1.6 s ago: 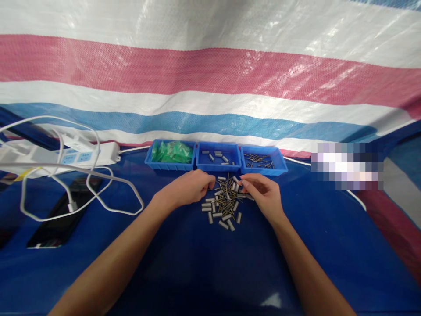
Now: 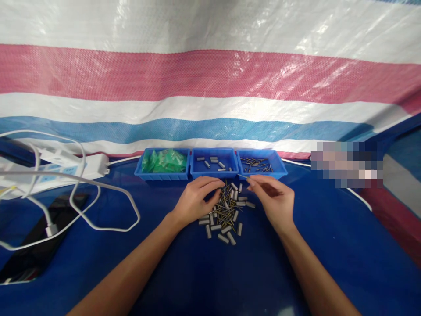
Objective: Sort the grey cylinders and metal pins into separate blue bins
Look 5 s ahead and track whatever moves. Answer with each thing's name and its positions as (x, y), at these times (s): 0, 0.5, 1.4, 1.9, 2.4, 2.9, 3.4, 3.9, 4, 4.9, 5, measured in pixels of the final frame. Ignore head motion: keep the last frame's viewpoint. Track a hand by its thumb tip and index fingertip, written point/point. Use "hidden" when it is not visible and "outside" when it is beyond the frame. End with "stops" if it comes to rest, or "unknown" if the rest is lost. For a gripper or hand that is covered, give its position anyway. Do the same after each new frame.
grey cylinder: hidden hidden (224, 185) (226, 189) (227, 189) (232, 167) (223, 160) stops
thin metal pin: hidden hidden hidden hidden hidden hidden hidden (224, 185) (225, 186) (246, 173) (250, 166)
left hand: (219, 191)/(227, 188) (212, 189)/(222, 187) (220, 187)/(220, 183) (223, 188)/(221, 186) (224, 189)/(223, 187) (213, 195)/(224, 198) (215, 192)/(224, 191) (221, 189)/(224, 182) (221, 188)/(223, 181) (215, 194)/(229, 193) (216, 195)/(229, 196)
right hand: (250, 183)/(251, 179) (258, 177)/(258, 172) (240, 191)/(238, 182) (229, 195)/(229, 189) (229, 193)/(231, 189) (235, 169)/(233, 164) (249, 177)/(246, 177) (241, 183)/(237, 181) (239, 184)/(234, 182) (247, 178)/(249, 175) (253, 175)/(255, 168)

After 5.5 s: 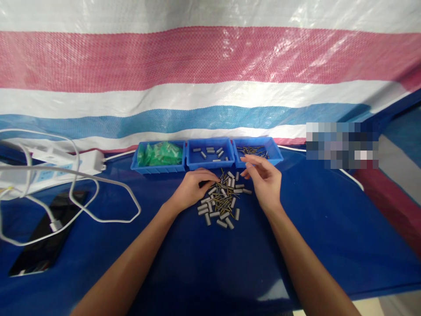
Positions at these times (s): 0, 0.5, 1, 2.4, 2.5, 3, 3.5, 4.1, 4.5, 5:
thin metal pin: hidden (219, 177) (221, 174) (246, 157) hidden hidden hidden hidden hidden hidden
thin metal pin: hidden hidden hidden hidden hidden hidden (218, 174) (221, 175) (220, 177) (241, 160)
left hand: (216, 181)/(221, 183) (218, 178)/(217, 176) (218, 177)/(213, 168) (213, 183)/(219, 177) (212, 184)/(219, 178) (212, 178)/(218, 176) (212, 180)/(218, 178) (218, 177)/(217, 172) (219, 178)/(218, 172) (212, 187)/(224, 177)
right hand: (246, 163)/(245, 159) (246, 164)/(244, 160) (227, 180)/(227, 170) (248, 163)/(251, 160) (252, 161)/(255, 155) (246, 164)/(246, 163) (238, 170)/(235, 169) (228, 180)/(225, 174) (223, 183)/(222, 180) (242, 167)/(244, 162)

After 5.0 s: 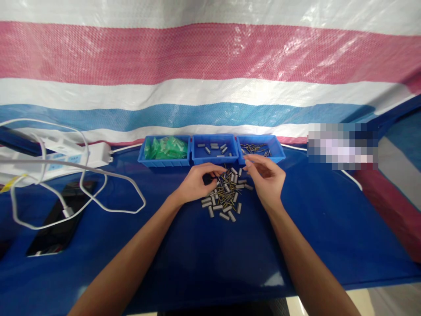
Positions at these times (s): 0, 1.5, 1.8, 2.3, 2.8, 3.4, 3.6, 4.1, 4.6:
left hand: (215, 181)/(227, 172) (224, 172)/(220, 171) (225, 172)/(224, 173) (224, 175)/(227, 181) (217, 179)/(223, 179) (219, 171)/(218, 173) (220, 168)/(216, 167) (224, 175)/(222, 172) (221, 177)/(228, 175)
right hand: (246, 163)/(247, 158) (227, 179)/(226, 177) (231, 176)/(230, 172) (249, 161)/(252, 151) (248, 160)/(247, 155) (243, 164)/(240, 162) (236, 171)/(234, 167) (229, 177)/(229, 173) (251, 163)/(257, 150)

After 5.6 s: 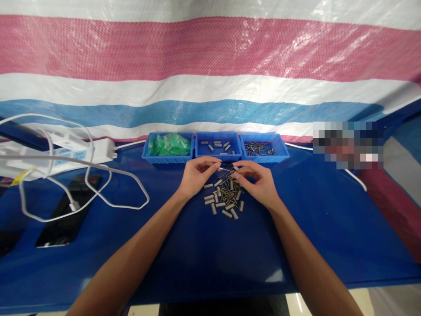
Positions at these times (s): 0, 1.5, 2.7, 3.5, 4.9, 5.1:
left hand: (222, 165)/(220, 163) (216, 172)/(224, 166) (227, 171)/(222, 167) stops
right hand: (234, 175)/(233, 166) (251, 160)/(252, 154) (229, 178)/(228, 175) (236, 173)/(234, 170) (247, 163)/(244, 158) (243, 165)/(241, 160)

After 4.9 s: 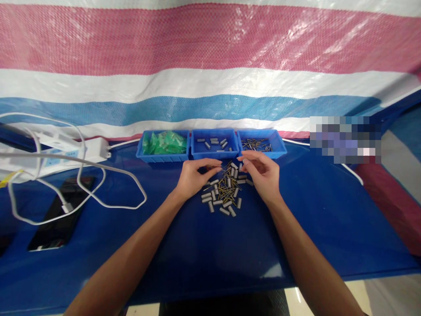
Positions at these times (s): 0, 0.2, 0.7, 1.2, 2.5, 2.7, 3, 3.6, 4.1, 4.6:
left hand: (222, 170)/(221, 164) (222, 168)/(221, 162) (221, 166)/(221, 163) (223, 167)/(223, 165) (221, 170)/(223, 172) (219, 170)/(220, 172) (213, 169)/(220, 163) (216, 168)/(222, 165) (216, 170)/(223, 167) (222, 166)/(219, 152)
right hand: (244, 160)/(242, 155) (241, 162)/(238, 157) (228, 173)/(225, 167) (227, 174)/(227, 171) (251, 156)/(255, 147) (249, 157)/(252, 148) (246, 158)/(249, 149) (243, 161)/(245, 151) (242, 161)/(243, 152) (236, 165)/(236, 158)

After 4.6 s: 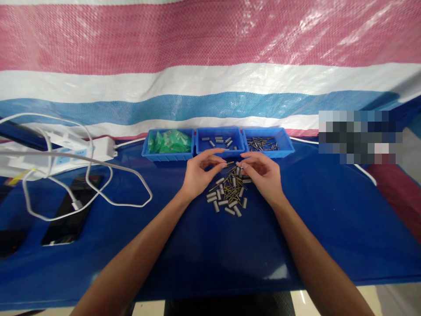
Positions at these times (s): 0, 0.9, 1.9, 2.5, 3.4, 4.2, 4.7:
grey cylinder: hidden hidden (220, 180) (220, 180) (221, 180) (231, 166) (231, 168)
left hand: (227, 165)/(224, 151) (232, 171)/(231, 158) (222, 170)/(222, 169) (220, 167)/(223, 169) (218, 182)/(228, 177) (231, 164)/(228, 161) (232, 165)/(229, 164)
right hand: (242, 164)/(242, 157) (234, 172)/(234, 167) (248, 157)/(248, 155) (243, 161)/(245, 158) (244, 160)/(244, 158) (234, 173)/(233, 162) (233, 172)/(233, 166)

